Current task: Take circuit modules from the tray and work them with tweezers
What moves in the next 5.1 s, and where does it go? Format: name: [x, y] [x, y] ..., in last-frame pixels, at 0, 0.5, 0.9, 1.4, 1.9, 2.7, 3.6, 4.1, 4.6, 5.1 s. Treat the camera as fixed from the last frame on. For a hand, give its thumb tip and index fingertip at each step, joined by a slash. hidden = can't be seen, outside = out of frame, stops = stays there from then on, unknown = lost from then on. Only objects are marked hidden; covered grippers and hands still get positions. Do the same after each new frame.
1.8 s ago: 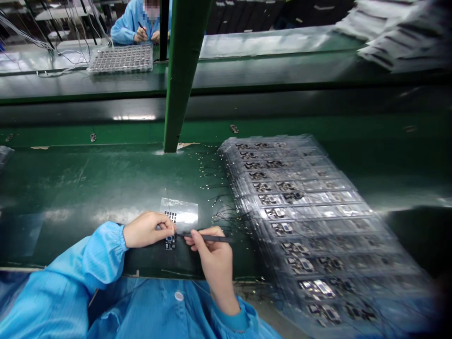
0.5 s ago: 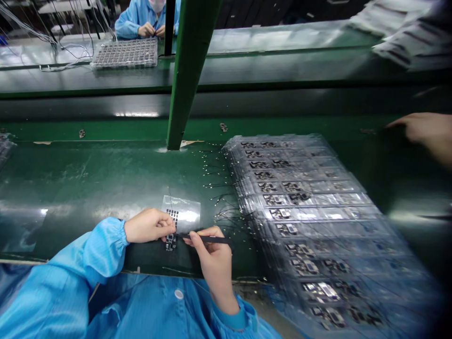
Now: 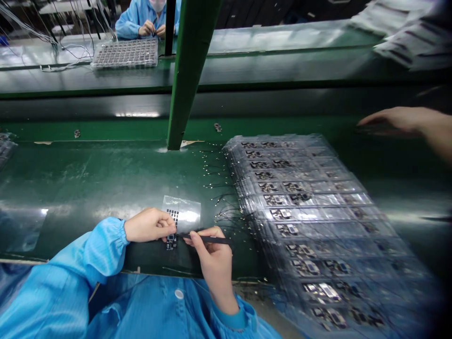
black tweezers: [208, 239] [207, 239] [211, 239] [202, 236] [200, 233] [199, 233] [220, 235] [231, 246] [232, 245] hidden
small black circuit module: [172, 241] [172, 241] [173, 239] [174, 238] [174, 240] [174, 242] [239, 185] [344, 211] hidden hidden
left hand: [176, 232]/[173, 235] [176, 232]/[173, 235] [176, 228]/[173, 232] [176, 229]/[174, 231] [176, 229]/[175, 230] [176, 230]/[174, 232] [275, 183]/[247, 181] [378, 214]/[367, 217] [314, 188]/[309, 193] [384, 249]/[378, 260]
right hand: [191, 231]/[197, 238] [191, 231]/[197, 237] [203, 230]/[194, 224] [180, 232]/[187, 229] [181, 231]/[187, 228] [180, 233]/[187, 226] [219, 229]/[209, 207] [219, 233]/[218, 227] [223, 237]/[221, 229] [243, 245]/[239, 249]

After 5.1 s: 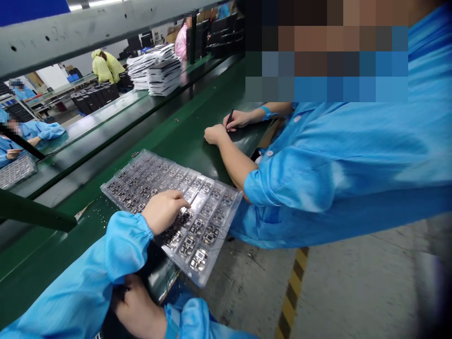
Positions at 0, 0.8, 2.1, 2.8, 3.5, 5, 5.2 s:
black tweezers: hidden hidden hidden [104, 284] [98, 299] [105, 295] [107, 295]
small black circuit module: hidden hidden [158, 196] [75, 297] [64, 338] [75, 332] [74, 333]
left hand: [180, 206]/[189, 210] [186, 222]/[187, 215] [156, 196]/[163, 187] [76, 325]/[84, 311] [81, 304]/[86, 306] [87, 311]/[91, 317] [86, 310]/[89, 317]
right hand: [119, 283]/[110, 293] [116, 296]/[106, 292] unknown

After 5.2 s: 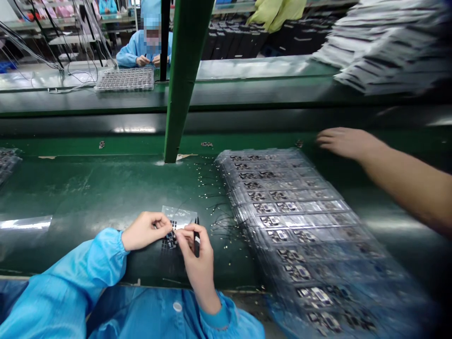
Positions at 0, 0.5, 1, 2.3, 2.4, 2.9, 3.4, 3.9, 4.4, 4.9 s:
black tweezers: [197, 237] [211, 252] [204, 249] [204, 240] [204, 241] [204, 240] [203, 241] [203, 241] [208, 243] [199, 239]
small black circuit module: [170, 239] [169, 240] [171, 248] [171, 249] [171, 249] [171, 249] [171, 248] stops
left hand: [172, 228]/[169, 233] [171, 229]/[167, 234] [173, 236]/[172, 242] [174, 238]/[171, 243] [174, 238]/[171, 243] [173, 239]/[170, 243] [173, 239]/[171, 243] [173, 240]/[171, 243] [173, 237]/[170, 240] [173, 239]/[176, 239]
right hand: [182, 233]/[185, 230] [197, 243]/[191, 240] [190, 241]/[194, 248] [189, 235]/[193, 242] [189, 235]/[193, 241] [190, 235]/[193, 241] [190, 235]/[194, 242] [189, 236]/[193, 243] [200, 235]/[193, 230] [178, 239]/[183, 236]

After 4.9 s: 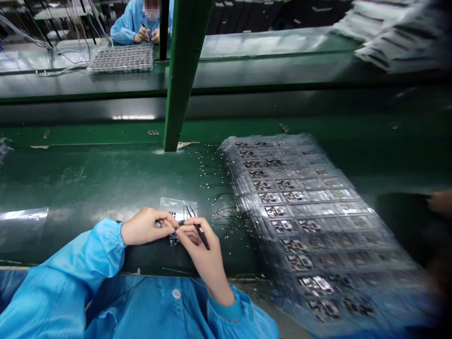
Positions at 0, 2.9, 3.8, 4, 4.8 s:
small black circuit module: [174, 237] hidden hidden hidden [322, 243]
small black circuit module: [345, 282] hidden [451, 264] outside [172, 221]
left hand: [173, 229]/[176, 229] [370, 273]/[355, 270] outside outside [171, 219]/[170, 219]
right hand: [178, 230]/[183, 226] outside unknown

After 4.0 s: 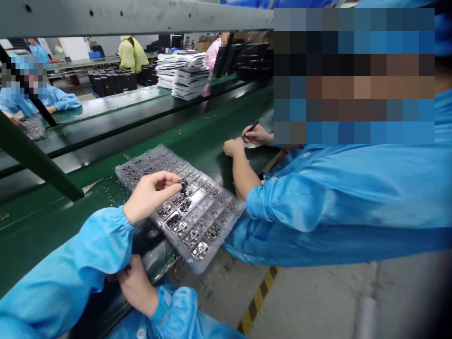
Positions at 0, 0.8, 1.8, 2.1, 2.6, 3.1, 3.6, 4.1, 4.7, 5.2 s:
black tweezers: hidden [109, 258] [108, 262] [108, 263] [109, 261] [110, 262] [126, 267] [127, 270] [126, 269] [124, 266]
small black circuit module: [184, 186] [88, 273] [88, 281] [88, 282] [90, 284] [90, 284] [89, 286] [96, 301] stops
left hand: [181, 187]/[179, 184] [84, 271]/[86, 272] [86, 271]/[88, 273] [87, 270]/[88, 274] [89, 272]/[90, 275] [90, 272]/[92, 277] [87, 272]/[89, 279] [96, 287]/[98, 292] stops
right hand: [119, 260]/[109, 255] [89, 273]/[101, 257] [87, 280]/[100, 264] [88, 280]/[100, 265] [91, 273]/[101, 261] [93, 273]/[102, 262] [118, 265]/[116, 260] [111, 277]/[120, 276] [111, 274]/[122, 276] [108, 268]/[120, 273]

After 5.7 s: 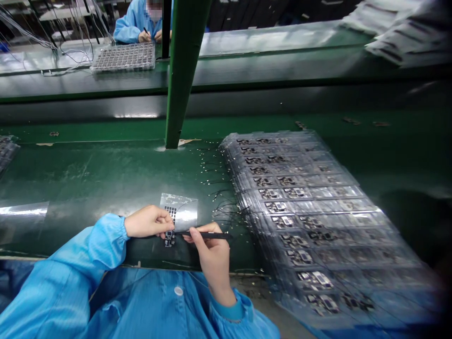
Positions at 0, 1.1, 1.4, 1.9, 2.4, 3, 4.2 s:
black tweezers: [206, 234] [205, 235] [205, 236] [205, 236] [204, 236] [206, 236] [196, 228]
right hand: [191, 227]/[195, 234] [190, 227]/[195, 235] [191, 228]/[195, 234] [191, 228]/[195, 235] [190, 228]/[195, 235] [191, 229]/[196, 235] [177, 226]/[184, 224]

